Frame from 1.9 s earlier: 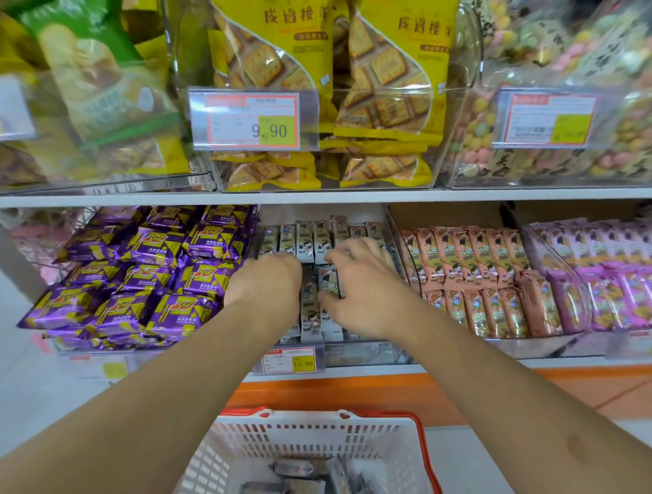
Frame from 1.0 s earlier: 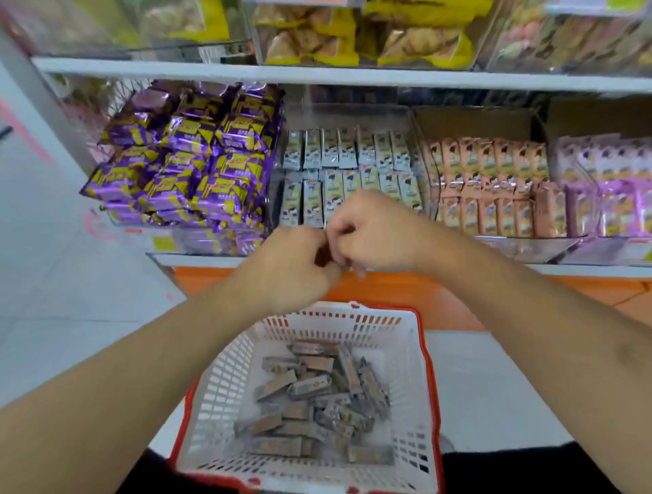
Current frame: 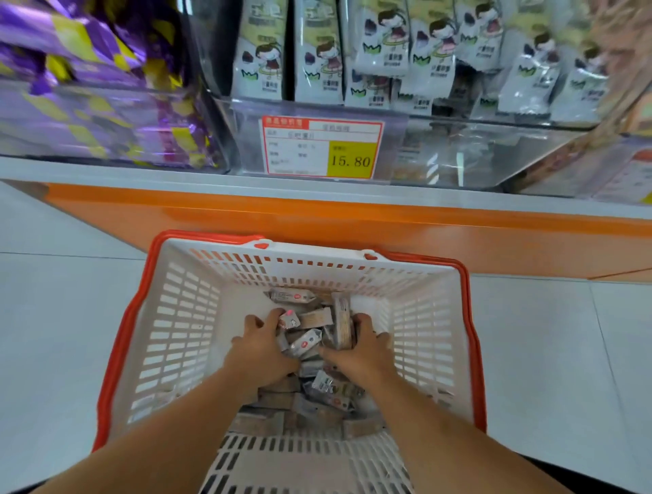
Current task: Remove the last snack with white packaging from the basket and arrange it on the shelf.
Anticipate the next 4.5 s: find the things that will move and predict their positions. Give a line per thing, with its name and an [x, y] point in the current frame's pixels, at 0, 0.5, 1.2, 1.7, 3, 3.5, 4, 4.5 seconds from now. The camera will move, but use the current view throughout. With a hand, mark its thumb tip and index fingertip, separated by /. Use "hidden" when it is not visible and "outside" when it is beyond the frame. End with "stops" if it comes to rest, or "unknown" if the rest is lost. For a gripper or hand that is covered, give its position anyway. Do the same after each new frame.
bunch of white snack packets: [297, 334] [304, 331] [328, 342] hidden outside hidden hidden hidden
white snack packet: [342, 322] [336, 317] [368, 300] outside outside outside outside outside
white snack packet: hidden hidden hidden [616, 91] hidden outside outside outside
left hand: [305, 364]/[284, 312] [306, 374]/[299, 315] [313, 367]/[341, 289] outside outside outside unknown
right hand: [314, 348]/[350, 317] [310, 341]/[340, 309] [350, 350]/[343, 328] outside outside outside outside outside

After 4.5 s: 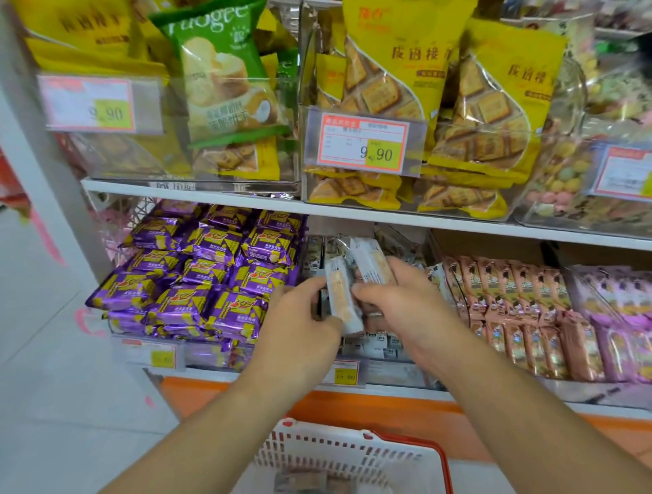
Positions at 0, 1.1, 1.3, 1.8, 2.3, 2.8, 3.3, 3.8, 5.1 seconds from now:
white snack packet: [373, 267] [366, 272] [370, 271] [379, 267] [387, 273] [373, 291] [341, 295] [338, 305] hidden
white snack packet: [342, 295] [334, 283] [340, 302] [336, 311] [333, 303] [328, 302] [322, 302] [315, 302] hidden
left hand: [347, 314]/[358, 275] [360, 287]/[337, 289] [339, 293]/[338, 293] [353, 321]/[341, 304] [332, 338]/[322, 311] [347, 341]/[337, 289] [335, 325]/[328, 272] [315, 351]/[331, 297] [357, 277]/[325, 252]
right hand: [354, 289]/[351, 269] [353, 300]/[365, 282] [356, 290]/[363, 283] [365, 287]/[368, 277] [370, 285]/[387, 272] [380, 271]/[359, 272] [366, 258]/[357, 254] [368, 273]/[355, 246] [362, 277]/[347, 264]

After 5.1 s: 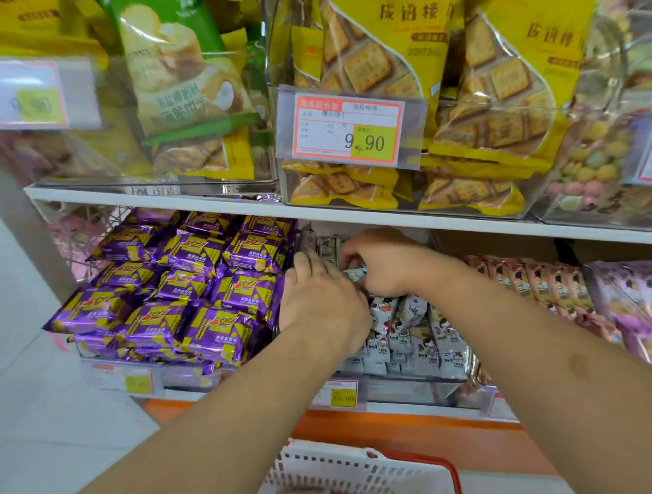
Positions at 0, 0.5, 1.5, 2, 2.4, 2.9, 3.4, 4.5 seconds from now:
white snack packet: [410, 314] [410, 314] [410, 314] [410, 314] [410, 314] [410, 314] [410, 314] [393, 264]
left hand: [353, 284]/[317, 256] [369, 291]/[345, 264] [362, 302]/[352, 259] [371, 286]/[371, 247] [370, 295]/[361, 255] [390, 312]/[367, 314] [383, 281]/[369, 266] [362, 261]/[367, 259]
right hand: [360, 282]/[342, 269] [344, 260]/[348, 258] [399, 231]/[402, 245] [355, 230]/[359, 240] [403, 272]/[384, 263] [411, 275]/[371, 264] [384, 241]/[391, 241] [410, 259]/[393, 238]

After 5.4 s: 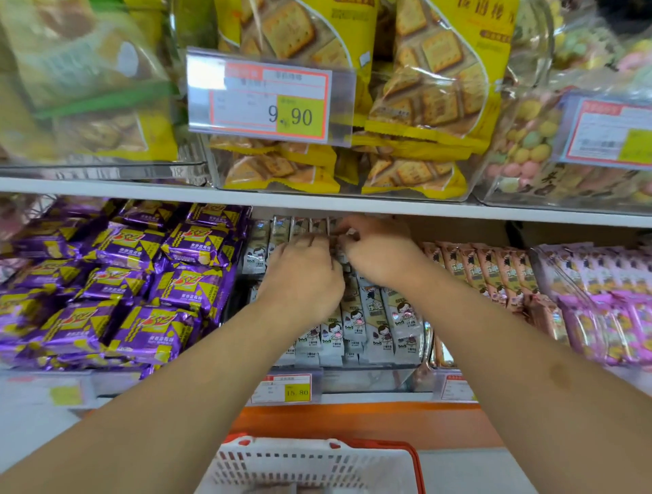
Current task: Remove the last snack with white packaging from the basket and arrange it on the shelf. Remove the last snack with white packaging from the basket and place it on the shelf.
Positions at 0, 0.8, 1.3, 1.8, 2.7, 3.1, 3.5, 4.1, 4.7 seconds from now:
white snack packet: [344, 250] [370, 252] [360, 246] [360, 246] [360, 246] hidden hidden hidden hidden
bunch of white snack packets: hidden hidden hidden hidden outside outside outside outside [359, 479]
white snack packet: hidden hidden hidden hidden outside outside outside outside [409, 439]
left hand: [330, 259]/[328, 251] [353, 281]/[351, 253] [332, 299]/[341, 266] [337, 348]/[345, 300] outside outside outside outside outside/[297, 487]
right hand: [341, 234]/[339, 233] [357, 286]/[355, 214] [368, 261]/[356, 230] [364, 333]/[348, 292] outside outside outside outside outside

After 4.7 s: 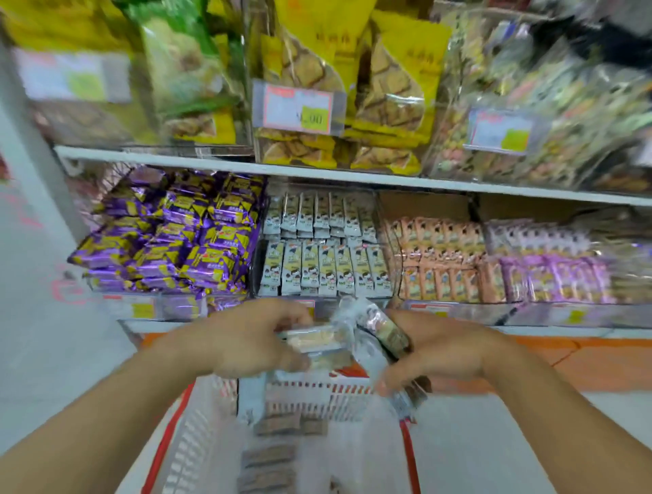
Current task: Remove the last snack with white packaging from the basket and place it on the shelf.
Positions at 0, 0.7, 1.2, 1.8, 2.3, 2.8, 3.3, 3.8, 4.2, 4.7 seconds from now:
bunch of white snack packets: [346, 344] [329, 243] [342, 248] [356, 270] stops
white snack packet: [379, 326] [349, 223] [360, 233] [358, 240] [346, 233] [369, 206] [367, 207] hidden hidden hidden
white snack packet: hidden hidden hidden hidden hidden [367, 232] [367, 232] [356, 224] [376, 210] [380, 233]
left hand: [312, 366]/[308, 345] [304, 249]/[289, 214] [312, 265]/[317, 221] [340, 227]/[339, 213] [342, 224]/[341, 215] [350, 221]/[360, 206] [348, 224]/[359, 216] [347, 214]/[351, 212] [341, 221]/[342, 206] [360, 222]/[361, 219]
right hand: [383, 390]/[361, 348] [314, 270]/[347, 229] [350, 236]/[364, 233] [360, 227]/[349, 225] [370, 238]/[359, 209] [367, 202]/[363, 196] [359, 202]/[363, 194] [350, 230]/[353, 222] [377, 224]/[378, 209] [380, 244]/[374, 223]

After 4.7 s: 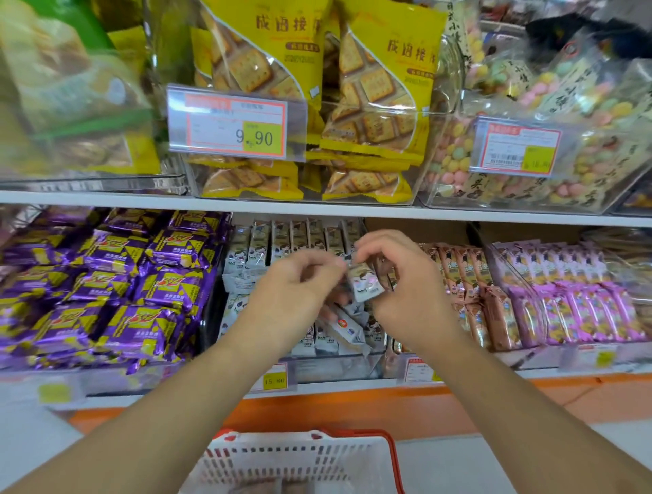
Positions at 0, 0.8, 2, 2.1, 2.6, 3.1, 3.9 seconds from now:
white snack packet: [365, 281] [367, 268] hidden hidden hidden hidden hidden
white snack packet: hidden hidden [329, 291] [334, 289] [338, 312] [336, 313] [324, 279]
left hand: [339, 265]/[340, 260] [348, 283]/[351, 252] [331, 322]/[325, 299] [331, 320]/[324, 296] [320, 308]/[323, 288] [302, 303]/[319, 292] [307, 329]/[307, 297]
right hand: [366, 289]/[357, 266] [361, 295]/[362, 245] [328, 295]/[350, 307] [338, 294]/[357, 306] [337, 328]/[334, 297] [346, 324]/[317, 283] [338, 286]/[339, 265]

